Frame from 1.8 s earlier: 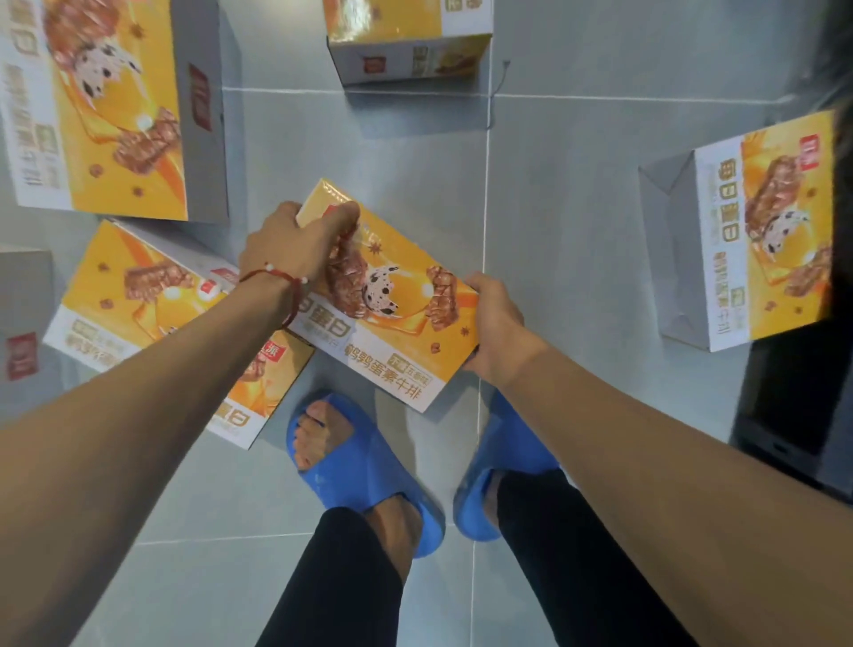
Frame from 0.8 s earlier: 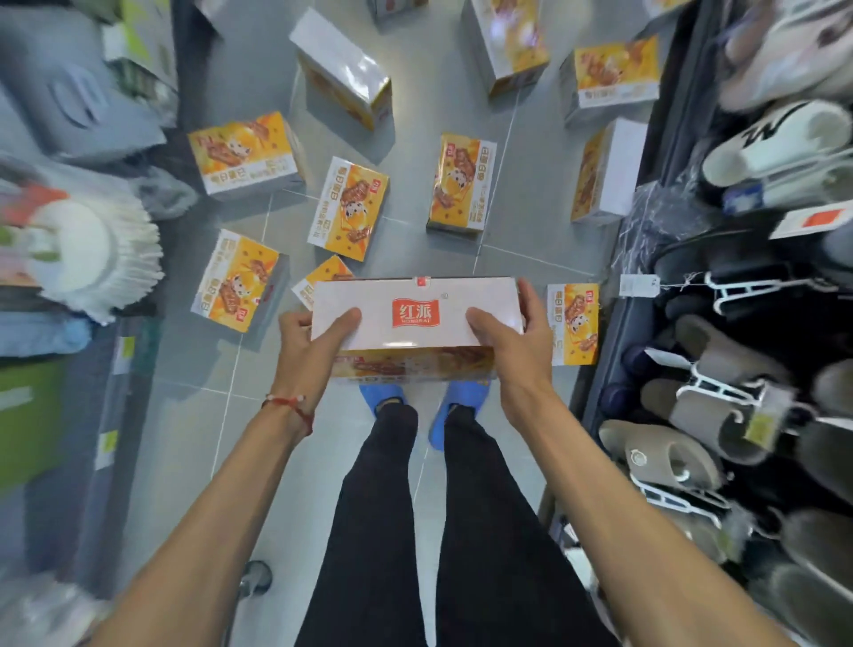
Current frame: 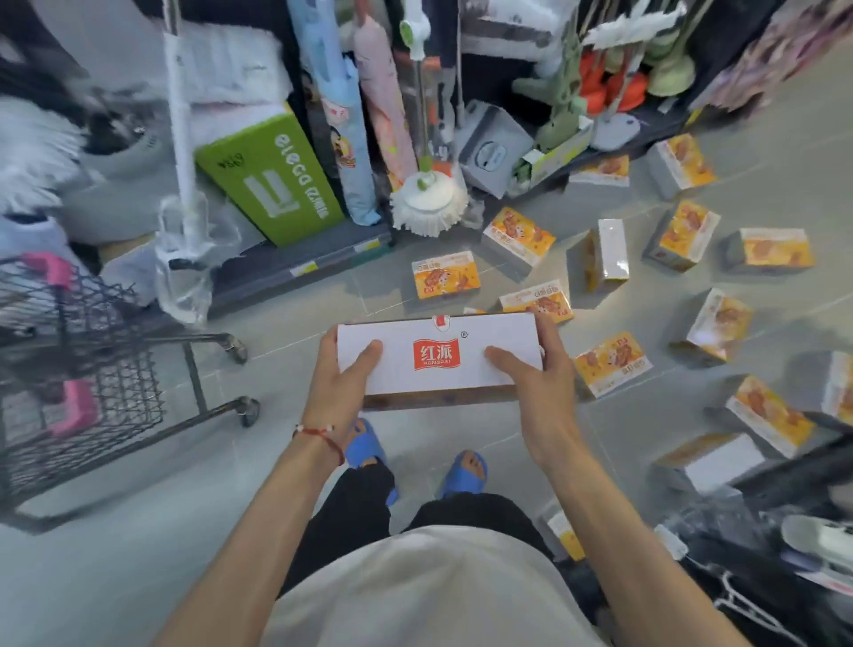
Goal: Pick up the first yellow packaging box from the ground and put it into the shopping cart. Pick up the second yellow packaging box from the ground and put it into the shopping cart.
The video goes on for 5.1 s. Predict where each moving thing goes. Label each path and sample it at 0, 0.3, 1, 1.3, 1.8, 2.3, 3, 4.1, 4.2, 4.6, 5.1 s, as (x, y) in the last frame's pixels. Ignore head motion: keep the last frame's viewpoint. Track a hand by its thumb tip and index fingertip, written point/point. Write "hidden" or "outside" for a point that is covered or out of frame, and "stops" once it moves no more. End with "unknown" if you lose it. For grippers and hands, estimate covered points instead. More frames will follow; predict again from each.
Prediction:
yellow and white snack box: (439, 359) (298, 382) outside outside outside outside outside outside stops
left hand: (372, 343)/(360, 327) (216, 390)/(207, 378) outside outside outside outside outside outside outside outside outside
right hand: (486, 351)/(515, 312) (329, 363)/(360, 310) outside outside outside outside outside outside outside outside outside/(27, 583)

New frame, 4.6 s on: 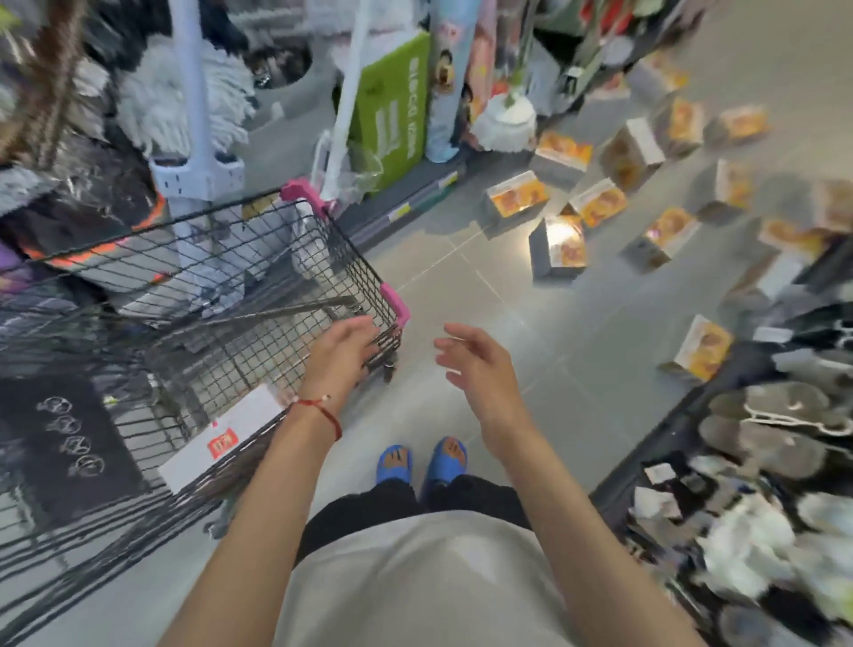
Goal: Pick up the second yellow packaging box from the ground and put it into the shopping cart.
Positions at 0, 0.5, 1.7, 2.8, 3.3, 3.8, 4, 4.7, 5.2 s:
yellow and white snack box: (558, 245) (558, 245) (558, 245) (562, 251) (576, 239) (647, 160) (664, 129) (700, 69) (600, 106)
left hand: (377, 326)/(379, 319) (526, 275)/(530, 272) (680, 87)/(683, 86) (587, 223)/(571, 223) (589, 206)/(583, 211) (634, 125)/(640, 129) (647, 88)/(642, 94) (672, 26)/(651, 30) (561, 99)/(545, 79)
right hand: (444, 349)/(440, 332) (591, 315)/(591, 304) (721, 132)/(721, 128) (589, 266)/(574, 262) (606, 250)/(592, 258) (687, 164)/(684, 178) (706, 135)/(709, 143) (749, 72)/(756, 71) (648, 78)/(639, 64)

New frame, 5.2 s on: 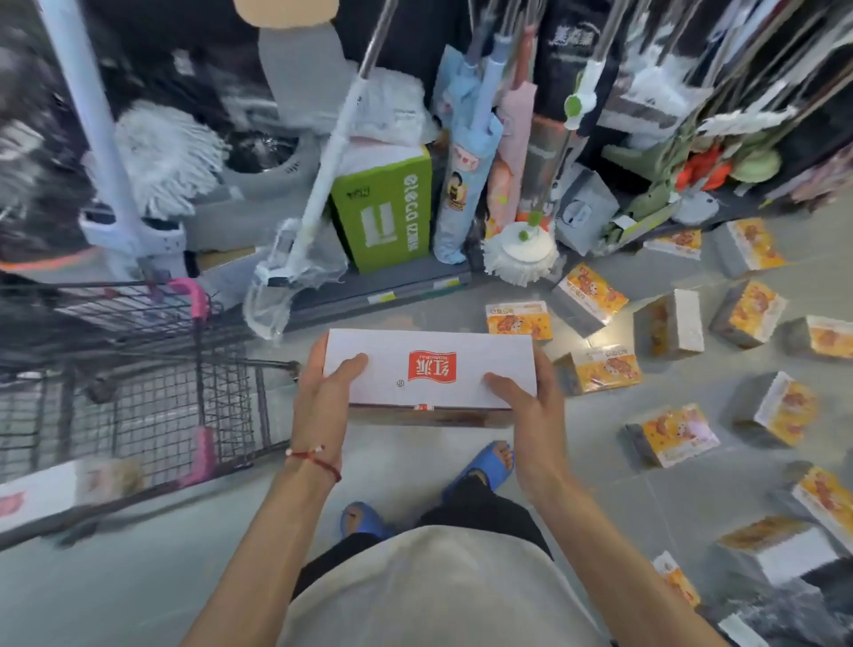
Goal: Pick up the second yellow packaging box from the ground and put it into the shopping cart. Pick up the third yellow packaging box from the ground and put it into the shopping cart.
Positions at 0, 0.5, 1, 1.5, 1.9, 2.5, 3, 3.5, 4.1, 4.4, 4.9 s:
yellow and white snack box: (431, 375) (179, 433) (32, 428) outside (31, 422) (62, 464) (60, 467) (60, 454) stops
left hand: (367, 359)/(359, 328) (42, 475)/(4, 454) outside outside outside outside outside outside outside (121, 581)/(135, 562) (380, 481)/(396, 478)
right hand: (485, 376)/(507, 339) (193, 425)/(221, 372) (29, 410)/(41, 356) outside outside/(22, 381) (20, 461)/(79, 425) (6, 465)/(79, 427) (29, 467)/(38, 459) (73, 565)/(83, 547) (207, 619)/(214, 596) (453, 567)/(465, 544)

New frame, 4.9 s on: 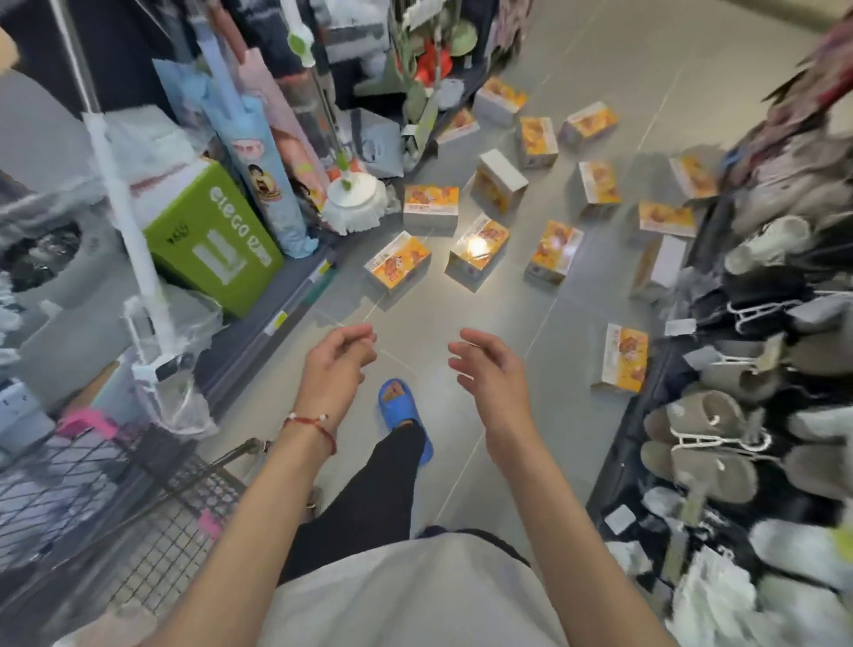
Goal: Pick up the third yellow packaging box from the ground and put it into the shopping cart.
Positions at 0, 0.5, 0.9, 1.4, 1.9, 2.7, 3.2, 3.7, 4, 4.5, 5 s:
yellow and white snack box: (397, 263) (397, 263) (397, 263) (397, 263) (397, 263) (406, 251) (387, 217) (361, 161) (357, 133) (379, 162) (366, 291)
left hand: (367, 344)/(376, 330) (362, 155)/(368, 150) (370, 126)/(374, 115) (386, 193)/(385, 194) (396, 258)/(387, 274) (396, 251)/(394, 263) (361, 215)/(358, 222) (326, 157)/(324, 163) (321, 140)/(318, 139) (350, 180)/(335, 195) (344, 334)/(333, 366)
right hand: (460, 350)/(456, 335) (444, 166)/(442, 164) (448, 117)/(448, 121) (438, 161)/(437, 167) (420, 235)/(427, 233) (417, 232)/(428, 234) (405, 194)/(419, 199) (388, 131)/(385, 133) (381, 97)/(374, 93) (390, 114)/(377, 114) (357, 226)/(340, 232)

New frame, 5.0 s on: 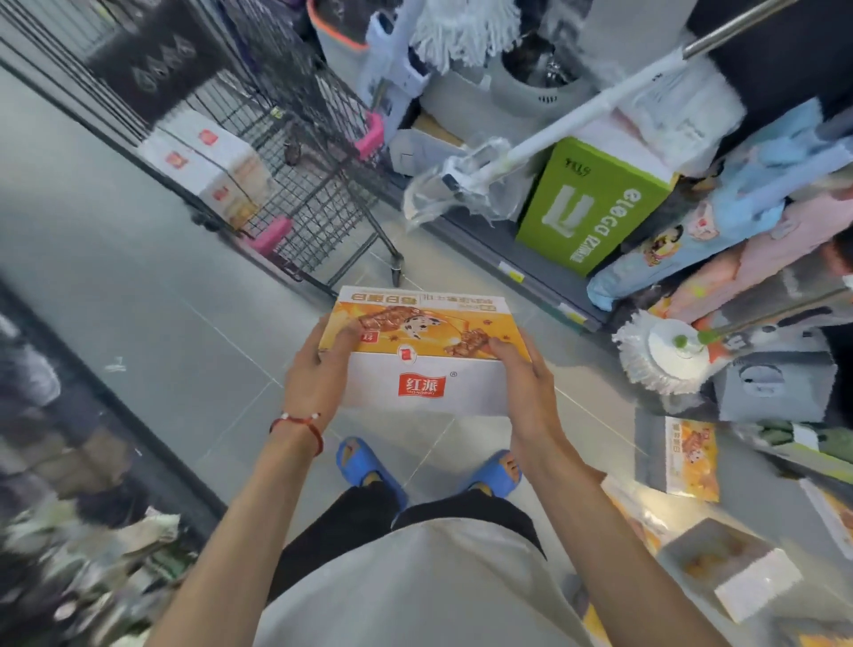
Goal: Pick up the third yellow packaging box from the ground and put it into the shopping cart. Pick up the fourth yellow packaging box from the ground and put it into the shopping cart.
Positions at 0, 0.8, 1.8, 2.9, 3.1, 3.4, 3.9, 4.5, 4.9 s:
yellow and white snack box: (422, 348) (153, 196) (176, 61) (248, 137) (249, 138) stops
left hand: (352, 320)/(339, 312) (44, 169)/(40, 158) outside/(125, 3) (220, 96)/(219, 100) (214, 100)/(215, 103) (199, 107)/(204, 113) (164, 94)/(178, 90) (188, 228)/(209, 226) (303, 343)/(324, 349)
right hand: (496, 338)/(502, 319) (217, 180)/(221, 165) (189, 45)/(226, 58) (242, 118)/(267, 126) (234, 121)/(267, 125) (232, 133)/(254, 132) (185, 124)/(192, 116) (153, 281)/(188, 276) (275, 440)/(291, 435)

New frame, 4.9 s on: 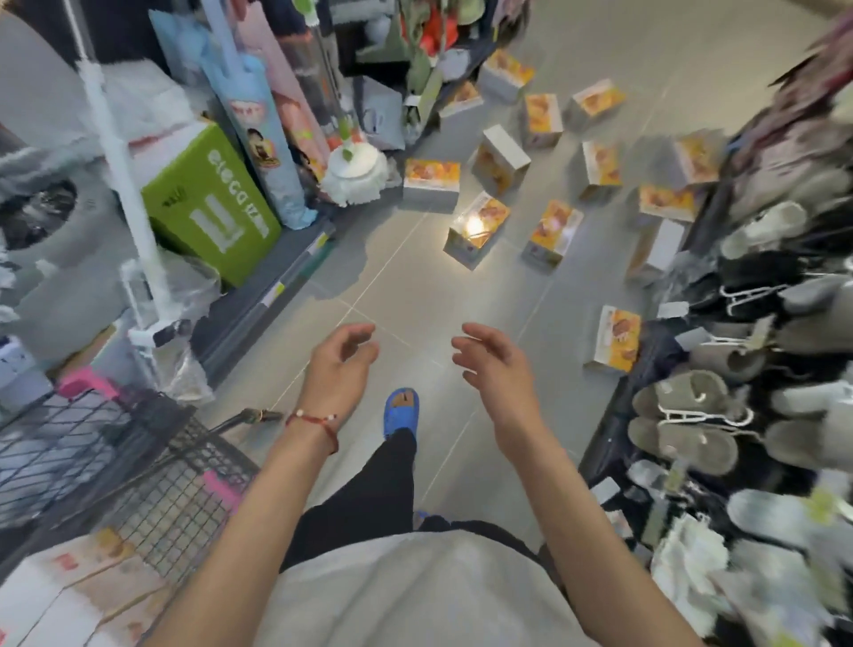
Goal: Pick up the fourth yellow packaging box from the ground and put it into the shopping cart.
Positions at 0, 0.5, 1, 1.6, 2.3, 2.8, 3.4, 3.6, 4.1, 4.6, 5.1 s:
yellow and white snack box: (477, 225) (477, 225) (477, 225) (477, 225) (477, 225) (479, 223) (484, 214) (482, 213) (479, 184) (482, 97) (508, 85)
left hand: (373, 346)/(377, 329) (440, 183)/(448, 177) (492, 101)/(497, 97) (487, 92)/(487, 94) (478, 197)/(477, 200) (484, 230)/(468, 239) (463, 215)/(462, 222) (460, 207)/(460, 224) (451, 178)/(455, 185) (445, 94)/(432, 109) (486, 96)/(455, 100)
right hand: (463, 347)/(458, 331) (520, 199)/(519, 191) (559, 108)/(556, 107) (542, 87)/(538, 90) (516, 184)/(517, 185) (496, 217)/(498, 213) (495, 197)/(507, 209) (493, 193)/(501, 205) (493, 168)/(499, 175) (499, 77)/(500, 80) (511, 47)/(498, 52)

